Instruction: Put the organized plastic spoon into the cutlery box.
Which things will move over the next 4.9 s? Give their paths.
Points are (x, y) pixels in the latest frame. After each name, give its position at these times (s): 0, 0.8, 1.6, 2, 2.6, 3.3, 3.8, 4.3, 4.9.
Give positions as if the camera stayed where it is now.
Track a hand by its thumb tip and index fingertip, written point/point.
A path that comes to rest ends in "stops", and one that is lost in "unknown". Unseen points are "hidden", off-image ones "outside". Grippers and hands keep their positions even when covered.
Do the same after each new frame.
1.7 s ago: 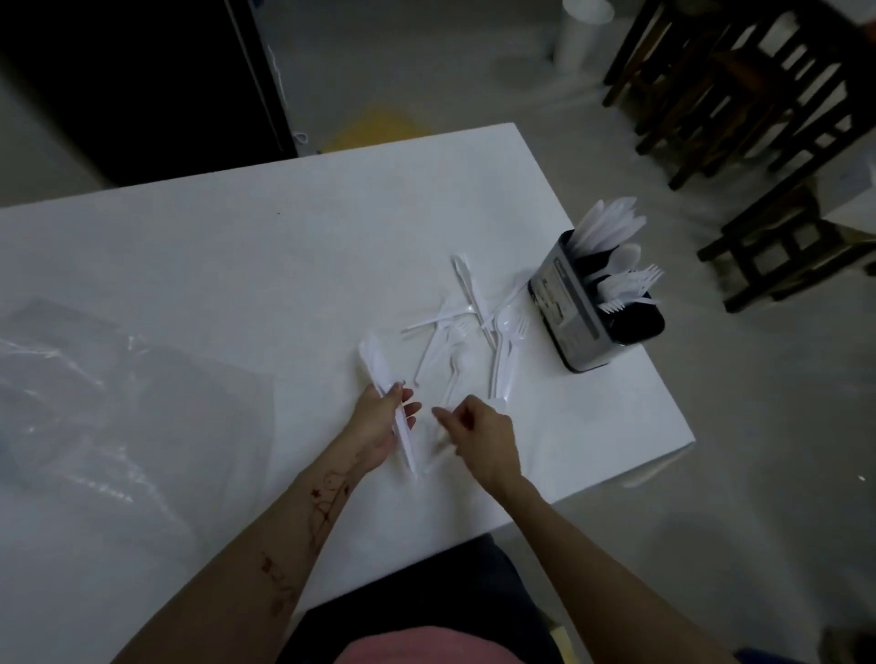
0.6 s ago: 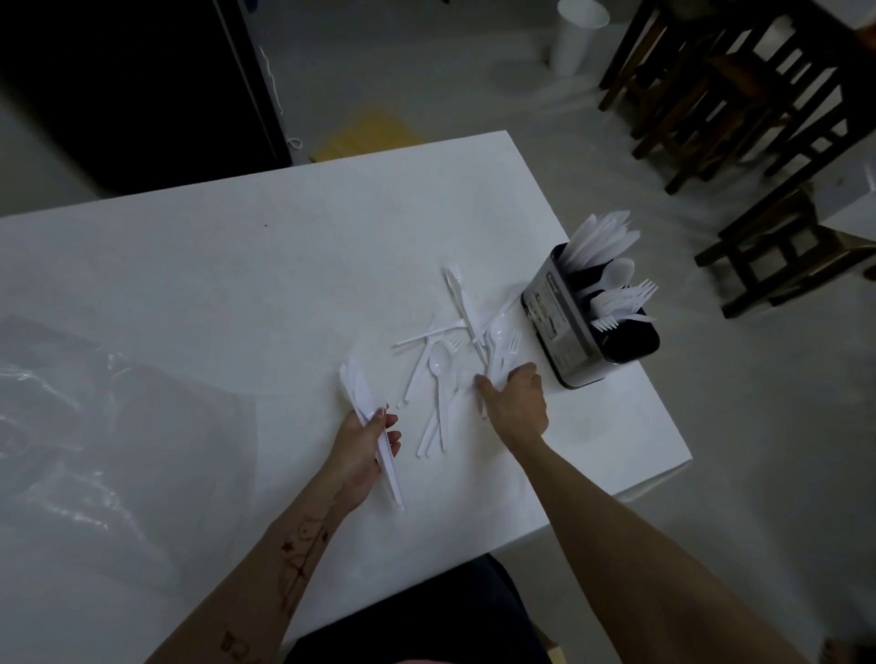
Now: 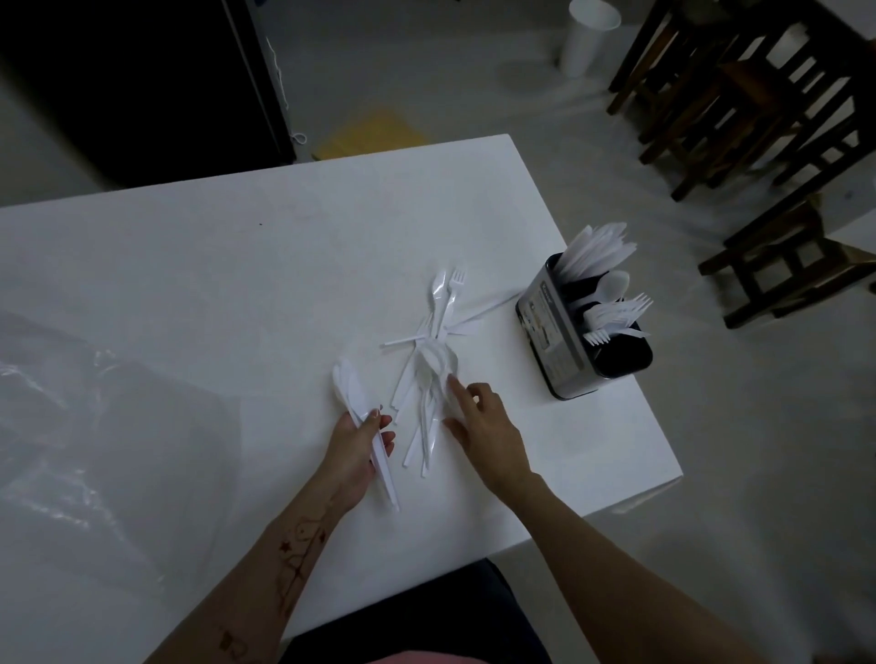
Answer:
bunch of white plastic knives: (368, 431) (372, 421) (383, 382) (353, 411) (373, 402) (400, 402) (387, 401) (376, 405) (357, 421)
left hand: (379, 411)/(383, 408) (380, 399)/(385, 396) (395, 369)/(396, 364) (361, 393)/(361, 387) (383, 390)/(385, 385) (431, 382)/(430, 373) (395, 382)/(395, 378) (385, 388)/(387, 384) (366, 403)/(366, 398)
right hand: (446, 424)/(453, 379) (460, 310)/(463, 332) (415, 388)/(422, 391) (426, 320)/(455, 326) (460, 376)/(472, 385) (439, 416)/(461, 406) (451, 370)/(460, 353) (456, 381)/(465, 369) (413, 342)/(407, 333)

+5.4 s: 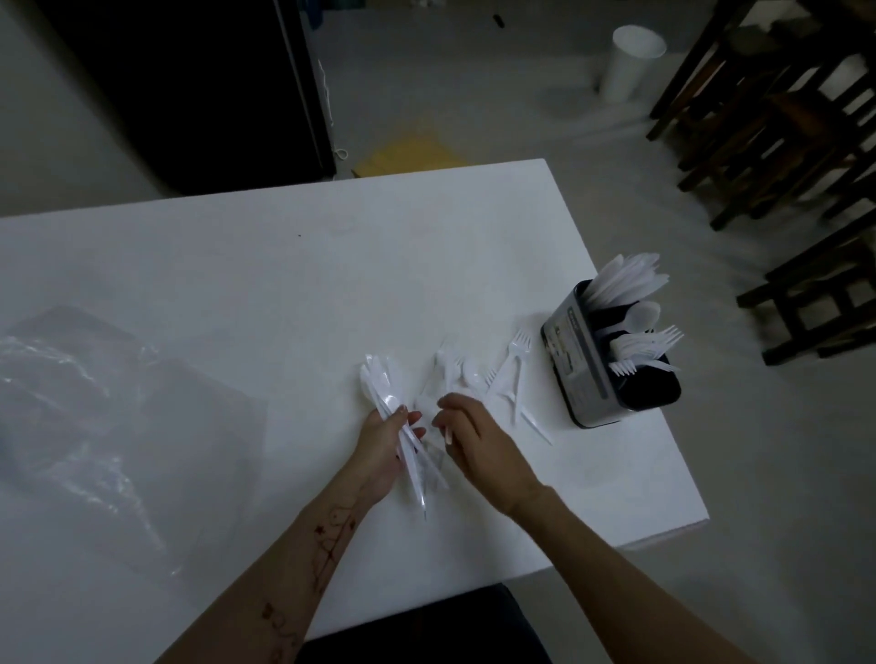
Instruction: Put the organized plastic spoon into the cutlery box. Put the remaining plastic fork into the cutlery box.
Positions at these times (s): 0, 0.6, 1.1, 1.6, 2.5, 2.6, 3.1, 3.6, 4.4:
bunch of white plastic knives: (397, 422) (368, 423) (365, 429) (365, 429) (485, 331) (495, 303) (563, 252) (586, 264) (621, 283)
left hand: (405, 409)/(407, 405) (382, 414)/(379, 403) (374, 417)/(372, 404) (390, 424)/(382, 414) (501, 326)/(505, 320) (512, 300)/(516, 293) (585, 258)/(599, 247) (606, 306)/(606, 264) (448, 400)/(453, 375)
right hand: (443, 437)/(436, 421) (439, 443)/(447, 416) (507, 410)/(505, 397) (460, 440)/(464, 423) (564, 330)/(528, 330) (569, 311)/(567, 293) (643, 248)/(622, 253) (605, 250)/(590, 234) (511, 387)/(512, 386)

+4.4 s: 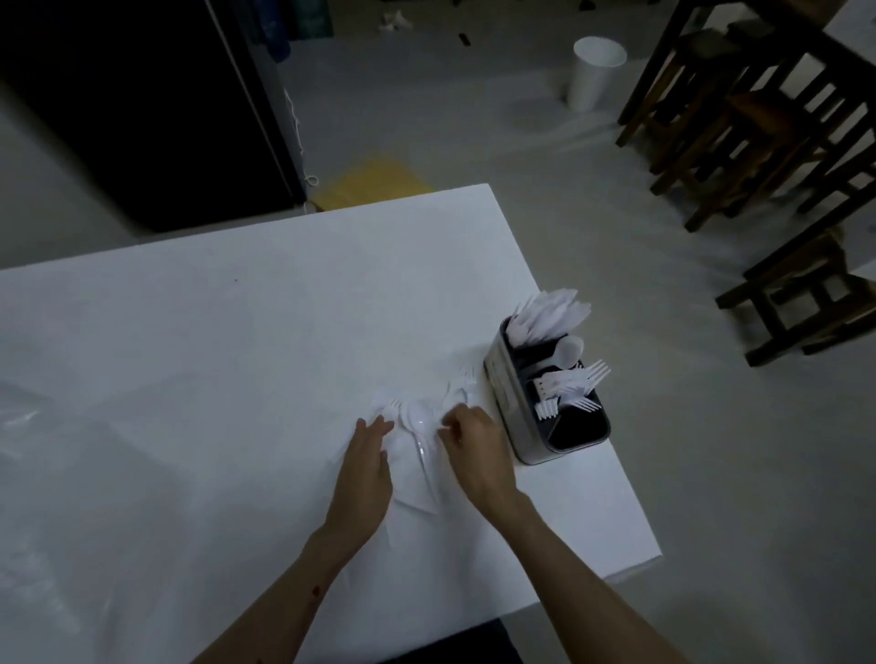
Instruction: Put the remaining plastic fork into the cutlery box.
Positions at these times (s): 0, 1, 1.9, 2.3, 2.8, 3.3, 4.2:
bunch of white plastic spoons: (419, 441) (384, 453) (359, 464) (337, 475) (339, 494) (299, 513) (330, 488)
left hand: (379, 448)/(385, 420) (355, 448)/(367, 450) (341, 460)/(349, 461) (310, 466)/(323, 469) (327, 479)/(327, 487) (278, 495)/(287, 498) (314, 482)/(322, 490)
right hand: (443, 430)/(444, 429) (427, 468)/(442, 462) (427, 460)/(436, 463) (374, 504)/(396, 497) (346, 524)/(364, 520) (335, 532)/(347, 535) (336, 506)/(351, 519)

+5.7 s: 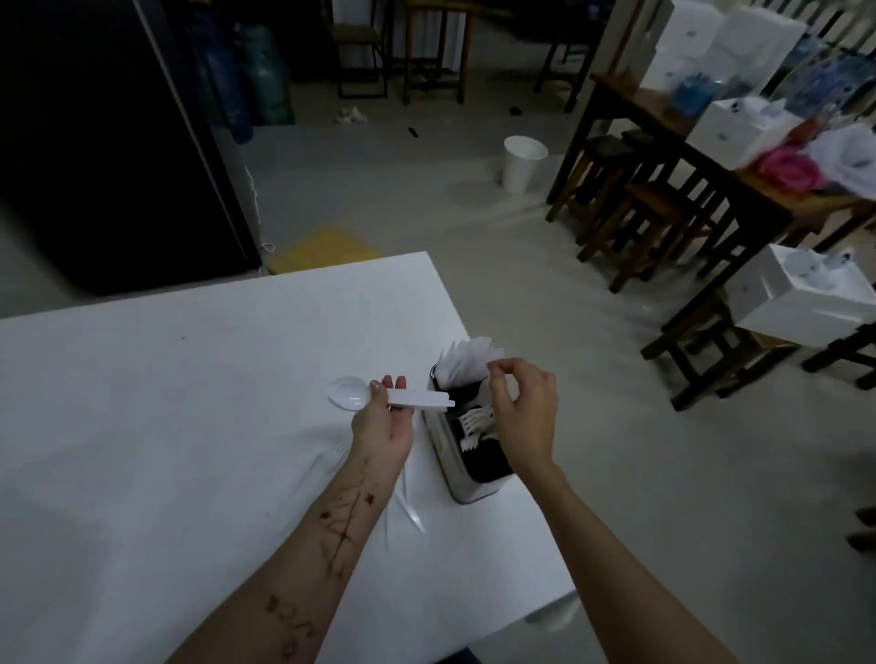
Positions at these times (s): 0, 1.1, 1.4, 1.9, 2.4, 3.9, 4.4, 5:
bunch of white plastic spoons: (387, 397) (460, 396) (480, 395) stops
bunch of white plastic forks: (402, 504) (402, 504) (402, 504) (402, 504) (324, 488) (301, 502) (269, 514) (236, 537)
left hand: (383, 383)/(388, 378) (456, 408)/(465, 381) (343, 445)/(350, 418) (299, 501)/(316, 487) (332, 477)/(341, 466) (302, 485)/(317, 484) (271, 497)/(278, 495) (239, 515)/(254, 518)
right hand: (498, 374)/(489, 373) (478, 382)/(468, 363) (415, 440)/(401, 427) (401, 485)/(411, 494) (383, 495)/(406, 497) (384, 506)/(401, 499) (303, 504)/(314, 514) (316, 502)/(346, 497)

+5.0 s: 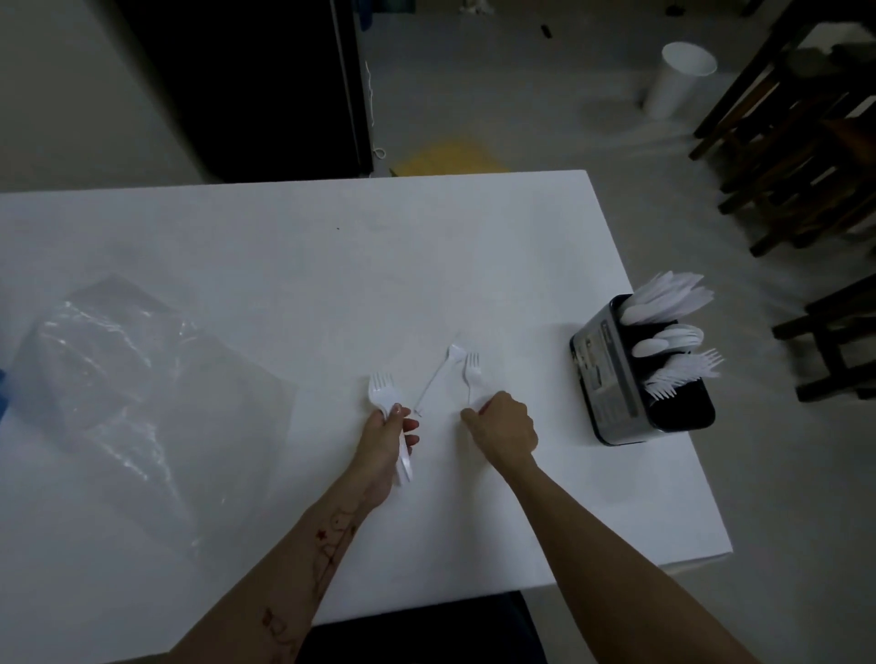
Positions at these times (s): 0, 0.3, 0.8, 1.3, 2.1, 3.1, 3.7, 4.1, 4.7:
bunch of white plastic forks: (393, 424) (394, 419) (380, 424) (393, 406) (444, 402) (576, 339) (610, 361) (559, 299) (477, 199)
left hand: (399, 406)/(411, 411) (401, 406)/(411, 407) (385, 409)/(391, 410) (402, 387)/(409, 391) (461, 384)/(475, 385) (625, 321)/(629, 323) (665, 369)/(633, 318) unknown
right hand: (462, 410)/(487, 412) (478, 403)/(485, 410) (420, 376)/(446, 388) (415, 416)/(421, 421) (470, 412)/(472, 409) (694, 350)/(694, 352) (753, 334)/(719, 333) (667, 348)/(662, 335) (671, 371)/(674, 321)

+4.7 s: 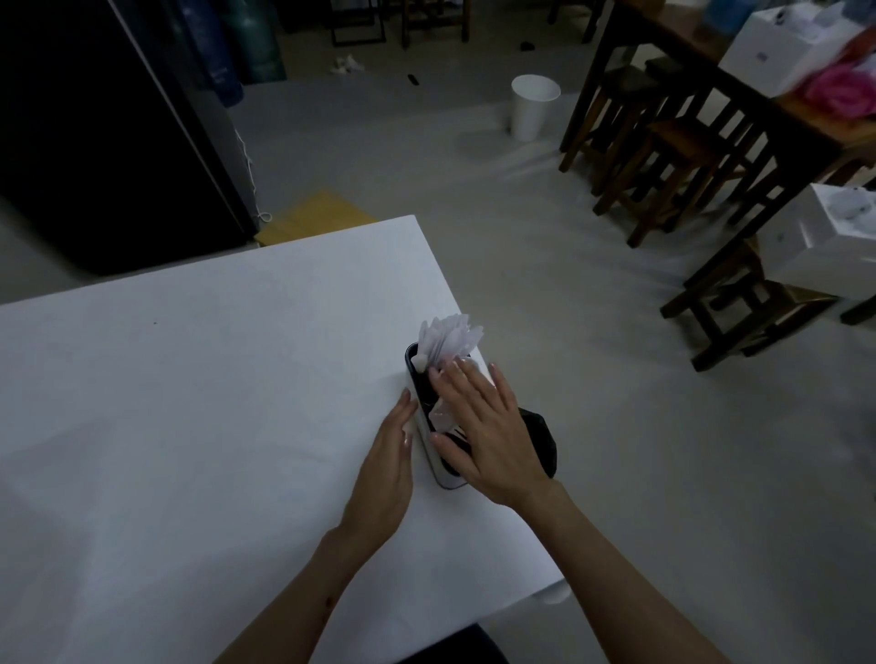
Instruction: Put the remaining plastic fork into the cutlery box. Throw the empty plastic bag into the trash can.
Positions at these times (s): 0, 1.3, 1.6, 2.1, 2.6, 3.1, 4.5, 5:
black and silver cutlery box: (446, 427) (271, 324) (290, 312) (290, 312) (290, 312) (290, 312) (290, 312) hidden
clear plastic bag: (44, 548) (44, 548) (44, 548) (44, 548) (205, 506) (97, 519) (606, 368) (515, 455)
left hand: (407, 435)/(410, 394) (201, 310)/(194, 318) (187, 351)/(175, 342) outside (77, 583)/(65, 532) outside (581, 366)/(582, 370) (509, 435)/(508, 438)
right hand: (433, 421)/(439, 367) (308, 314)/(282, 258) (320, 330)/(333, 283) outside/(38, 616) (178, 515)/(226, 483) outside (635, 372)/(656, 385) (558, 450)/(559, 452)

